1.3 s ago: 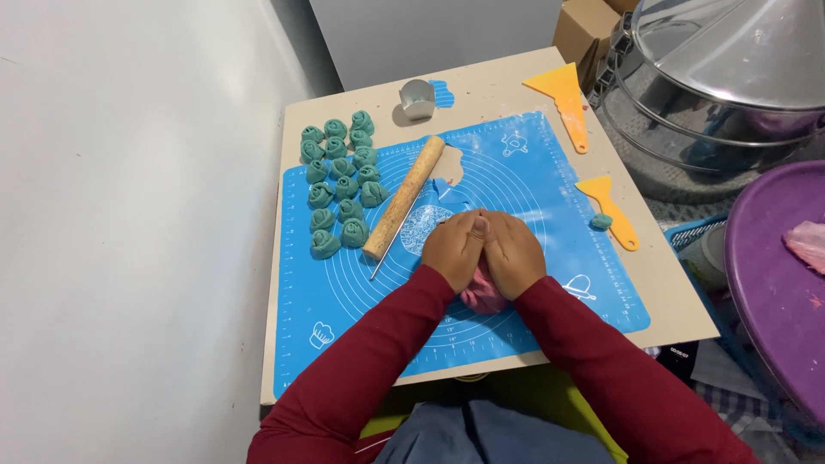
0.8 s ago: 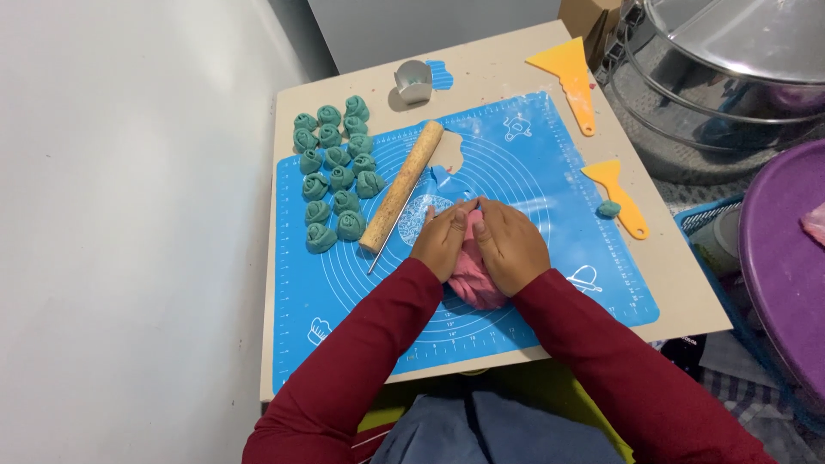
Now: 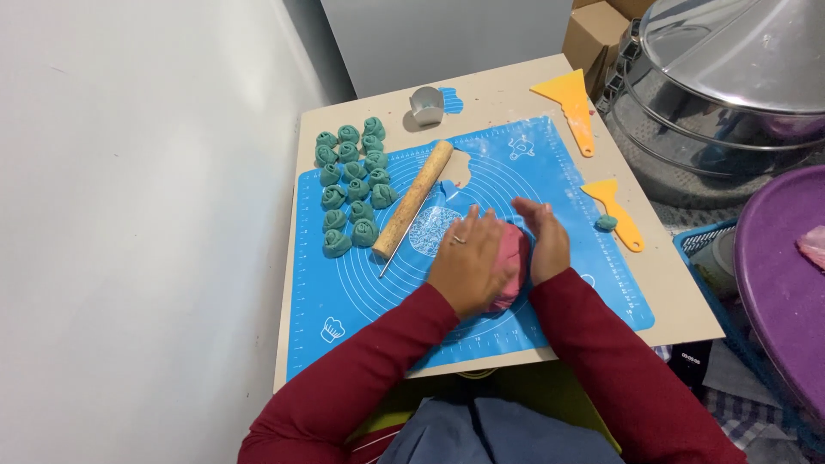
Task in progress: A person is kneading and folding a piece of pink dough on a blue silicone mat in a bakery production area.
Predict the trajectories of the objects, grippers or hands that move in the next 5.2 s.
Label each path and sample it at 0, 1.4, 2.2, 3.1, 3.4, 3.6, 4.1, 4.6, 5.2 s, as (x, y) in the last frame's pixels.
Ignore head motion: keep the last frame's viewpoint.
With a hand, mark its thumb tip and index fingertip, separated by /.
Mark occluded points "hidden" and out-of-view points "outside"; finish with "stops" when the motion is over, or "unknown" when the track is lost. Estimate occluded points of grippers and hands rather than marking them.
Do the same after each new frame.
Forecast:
large pink dough lump: (500, 267) (489, 267) (496, 254) (487, 257) (483, 255) (492, 254) (484, 256) (477, 260) (479, 264)
left hand: (517, 265)/(501, 224) (442, 219)/(449, 206) (438, 219)/(455, 219) (449, 258)/(456, 196) (452, 230)/(464, 212) (463, 234)/(468, 207) (493, 208)/(481, 202) (473, 211)/(477, 237) (477, 230)/(476, 209)
right hand: (548, 207)/(514, 199) (483, 253)/(490, 208) (480, 271)/(479, 230) (493, 233)/(468, 220) (483, 236)/(471, 220) (493, 213)/(485, 198) (477, 224)/(471, 205) (475, 229)/(477, 214) (484, 232)/(484, 206)

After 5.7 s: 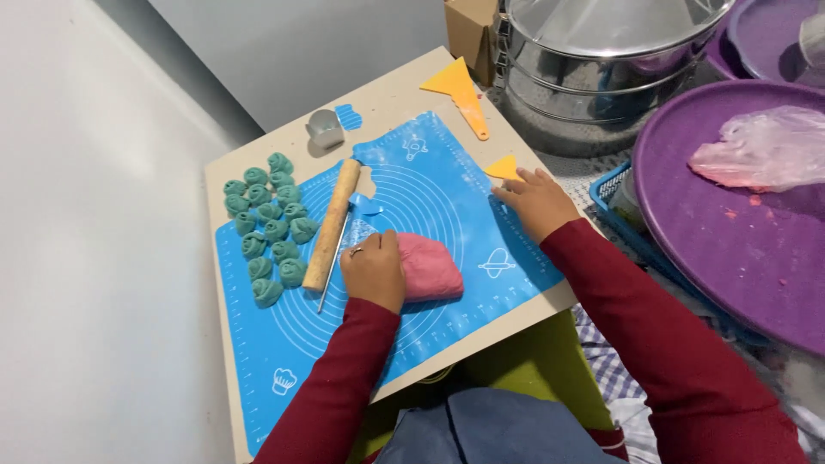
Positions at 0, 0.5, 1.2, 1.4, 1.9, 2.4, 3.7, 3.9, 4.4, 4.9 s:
large pink dough lump: (412, 268) (406, 266) (403, 263) (403, 263) (403, 263) (403, 263) (403, 263) (403, 263) (403, 263) (383, 264)
small teal dough ball: hidden hidden (537, 246) (541, 238) (531, 234) (533, 249) (551, 197) (555, 198) (551, 200) (547, 201)
left hand: (392, 248)/(390, 249) (429, 247)/(424, 237) (499, 262)/(502, 253) (503, 269)/(506, 260) (502, 270)/(504, 264) (495, 271)/(496, 264) (484, 264)/(482, 257) (483, 262)/(482, 256) (387, 226)/(386, 219) (345, 227)/(354, 237)
right hand: (520, 203)/(494, 193) (513, 204)/(502, 197) (526, 253)/(519, 250) (533, 247)/(520, 243) (520, 252)/(517, 231) (529, 256)/(526, 257) (550, 203)/(553, 190) (554, 201)/(560, 191) (527, 197)/(534, 167) (384, 319)/(348, 234)

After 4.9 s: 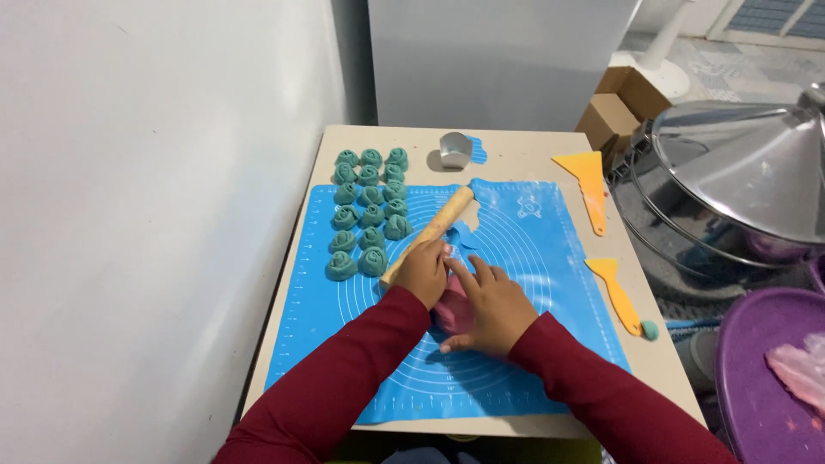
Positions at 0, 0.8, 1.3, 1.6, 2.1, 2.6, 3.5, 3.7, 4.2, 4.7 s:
large pink dough lump: (459, 302) (480, 317) (516, 302) (531, 269) (520, 240) (499, 262) (469, 284) (469, 290) (480, 290) (486, 293)
left hand: (447, 250)/(446, 263) (454, 255)/(463, 261) (461, 263)/(472, 267) (491, 316)/(508, 280) (490, 304)/(495, 248) (496, 299)/(476, 235) (437, 246)/(460, 226) (419, 250)/(429, 223) (437, 249)/(457, 224) (484, 266)/(470, 249)
right hand: (441, 355)/(446, 258) (453, 322)/(468, 279) (505, 279)/(517, 258) (525, 265)/(547, 232) (515, 264)/(550, 213) (494, 275)/(516, 212) (453, 261)/(447, 238) (447, 272)/(444, 248) (475, 251)/(454, 225) (478, 248)/(463, 237)

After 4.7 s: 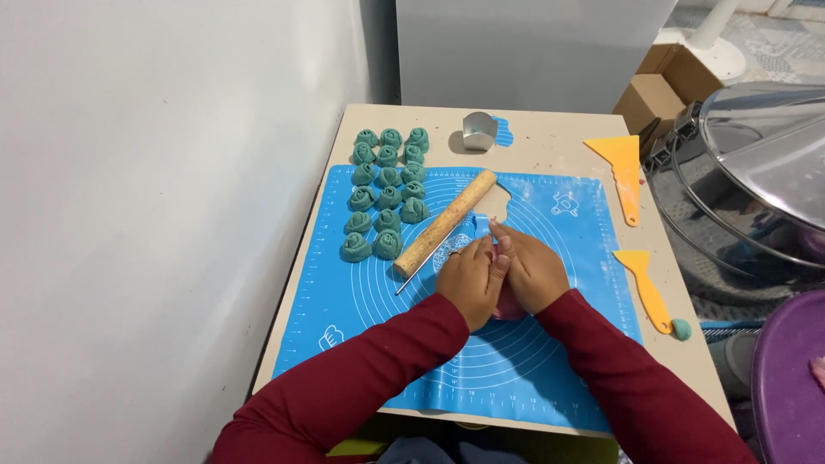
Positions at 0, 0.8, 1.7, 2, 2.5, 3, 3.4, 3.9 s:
left hand: (506, 259)/(491, 240) (490, 259)/(491, 246) (527, 328)/(494, 240) (525, 320)/(499, 255) (521, 331)/(498, 236) (504, 326)/(504, 246) (504, 330)/(501, 242) (516, 325)/(501, 249)
right hand: (501, 239)/(485, 226) (512, 233)/(485, 240) (502, 250)/(493, 237) (499, 252)/(502, 252) (526, 248)/(509, 221) (511, 325)/(503, 246) (535, 306)/(511, 228) (497, 251)/(499, 253)

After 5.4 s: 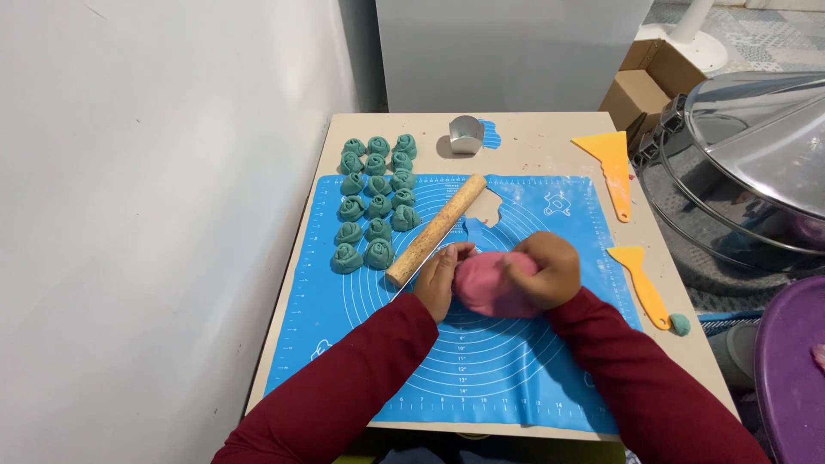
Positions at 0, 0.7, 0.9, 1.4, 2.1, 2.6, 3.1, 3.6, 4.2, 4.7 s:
large pink dough lump: (498, 284) (534, 263) (506, 275) (506, 271) (510, 285) (515, 285) (516, 297) (511, 295) (505, 286) (502, 286)
left hand: (446, 248)/(474, 247) (519, 318)/(489, 231) (519, 331)/(468, 228) (518, 308)/(479, 241) (537, 338)/(504, 243) (512, 343)/(490, 247) (524, 245)/(506, 250) (501, 255)/(492, 270) (472, 243)/(488, 241) (453, 237)/(473, 244)
right hand: (503, 255)/(508, 259) (586, 222)/(566, 246) (537, 232)/(511, 249) (548, 218)/(536, 188) (467, 274)/(468, 241) (617, 209)/(549, 172) (509, 241)/(499, 257) (511, 246)/(508, 264) (531, 236)/(526, 256) (477, 343)/(463, 269)

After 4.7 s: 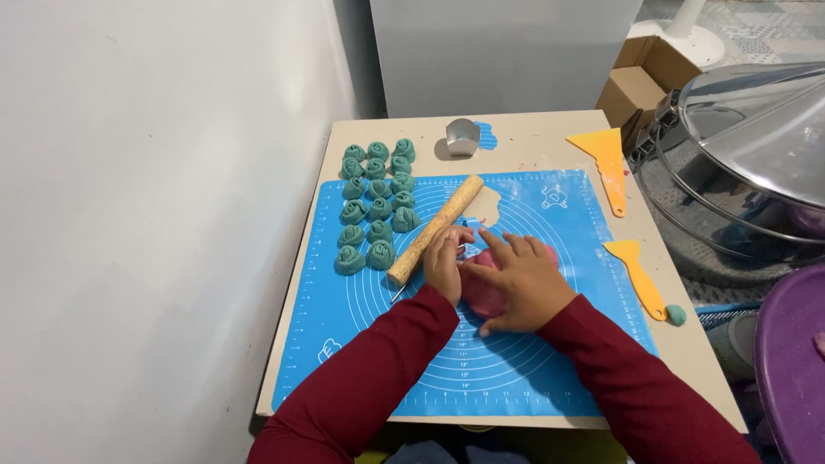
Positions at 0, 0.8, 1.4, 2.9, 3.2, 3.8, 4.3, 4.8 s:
large pink dough lump: (503, 281) (541, 237) (512, 259) (520, 270) (515, 276) (513, 291) (521, 277) (521, 272)
left hand: (454, 235)/(473, 242) (496, 261)/(485, 218) (535, 311)/(492, 212) (516, 272)/(505, 226) (536, 286)/(525, 226) (505, 258)/(496, 267) (515, 268)/(511, 234) (525, 327)/(499, 239)
right hand: (480, 337)/(464, 266) (583, 212)/(554, 190) (524, 245)/(510, 206) (581, 210)/(535, 206) (535, 232)/(519, 249) (530, 243)/(534, 268) (548, 224)/(547, 255) (559, 216)/(546, 253)

